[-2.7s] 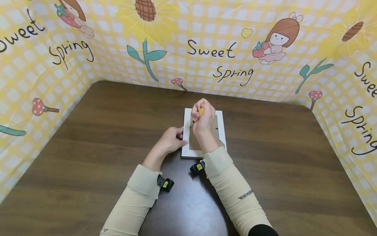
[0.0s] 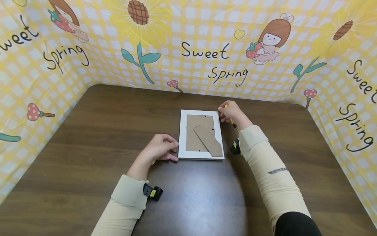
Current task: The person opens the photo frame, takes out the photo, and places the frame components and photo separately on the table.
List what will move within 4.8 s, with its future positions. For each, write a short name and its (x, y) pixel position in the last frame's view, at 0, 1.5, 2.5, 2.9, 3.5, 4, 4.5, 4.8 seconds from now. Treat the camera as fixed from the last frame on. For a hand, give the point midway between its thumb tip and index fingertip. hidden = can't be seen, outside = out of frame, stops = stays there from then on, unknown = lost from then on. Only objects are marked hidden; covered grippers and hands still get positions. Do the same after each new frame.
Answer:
yellow and black screwdriver: (230, 118) (234, 121) (243, 127) (244, 128) (246, 131) (248, 133) (251, 136) (252, 137)
left hand: (172, 144) (175, 142) (176, 139) (176, 138) (176, 136) (176, 132) (177, 130) (177, 129)
right hand: (213, 108) (215, 116) (222, 120) (223, 122) (225, 123) (228, 125) (230, 128) (231, 129)

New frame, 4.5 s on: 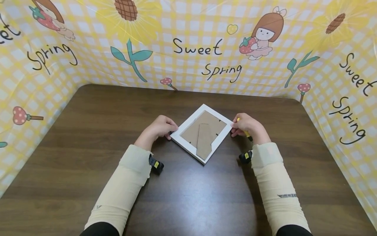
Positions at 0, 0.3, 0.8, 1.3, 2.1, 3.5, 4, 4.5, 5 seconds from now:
yellow and black screwdriver: (246, 132) (247, 134) (248, 135) (246, 133) (246, 136) (241, 120) (231, 117) (232, 118) (235, 120)
left hand: (172, 129) (172, 128) (174, 125) (176, 122) (178, 119) (168, 125) (173, 126) stops
right hand: (225, 125) (226, 126) (228, 129) (231, 134) (232, 137) (220, 111) (217, 112) (217, 113) (218, 116)

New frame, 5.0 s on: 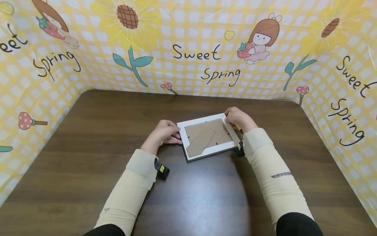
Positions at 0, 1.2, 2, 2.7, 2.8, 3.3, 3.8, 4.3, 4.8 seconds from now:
yellow and black screwdriver: (234, 123) (243, 131) (249, 135) (230, 120) (225, 121) (208, 127) (206, 128) stops
left hand: (173, 129) (175, 124) (172, 125) (172, 131) (172, 131) (175, 135) stops
right hand: (218, 118) (222, 124) (226, 123) (234, 101) (233, 105) (220, 115) (217, 117) (216, 119) (212, 118)

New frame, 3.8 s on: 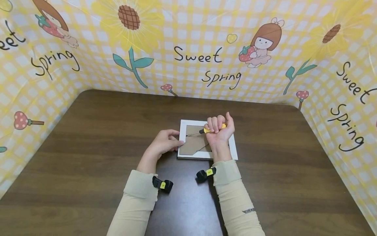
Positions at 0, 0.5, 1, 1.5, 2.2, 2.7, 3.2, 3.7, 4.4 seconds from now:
yellow and black screwdriver: (206, 130) (206, 132) (204, 131) (205, 130) (199, 124) (190, 120) (189, 118) (204, 125) (239, 111)
right hand: (218, 120) (217, 122) (212, 121) (209, 121) (198, 116) (184, 114) (182, 112) (208, 112) (229, 95)

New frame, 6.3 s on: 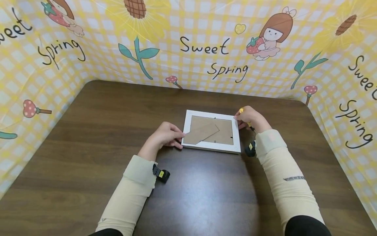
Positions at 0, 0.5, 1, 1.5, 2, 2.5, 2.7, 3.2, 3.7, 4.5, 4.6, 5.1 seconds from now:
yellow and black screwdriver: (247, 123) (248, 120) (250, 122) (251, 124) (250, 124) (250, 127) (249, 127) (250, 130) (250, 132) (245, 115) (240, 112) (226, 106)
left hand: (179, 136) (179, 133) (179, 130) (179, 128) (179, 126) (179, 124) (179, 124) (180, 122) (182, 120) (172, 122) (172, 126) (180, 131)
right hand: (228, 119) (231, 120) (233, 123) (234, 124) (235, 128) (237, 132) (237, 133) (238, 135) (238, 138) (232, 121) (228, 117) (214, 113)

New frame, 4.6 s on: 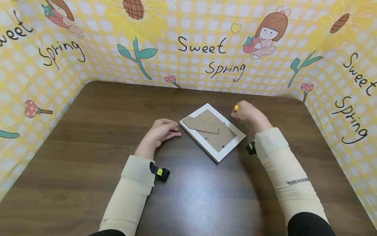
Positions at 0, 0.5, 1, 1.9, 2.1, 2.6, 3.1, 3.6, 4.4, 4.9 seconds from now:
yellow and black screwdriver: (238, 110) (224, 105) (224, 108) (230, 113) (232, 115) (236, 121) (237, 126) (241, 130) (247, 131) (241, 119)
left hand: (171, 124) (179, 130) (181, 128) (183, 125) (183, 124) (184, 122) (184, 121) (186, 119) (184, 127) (184, 129)
right hand: (226, 115) (213, 112) (213, 114) (218, 118) (219, 119) (221, 123) (222, 128) (223, 131) (225, 124) (242, 101)

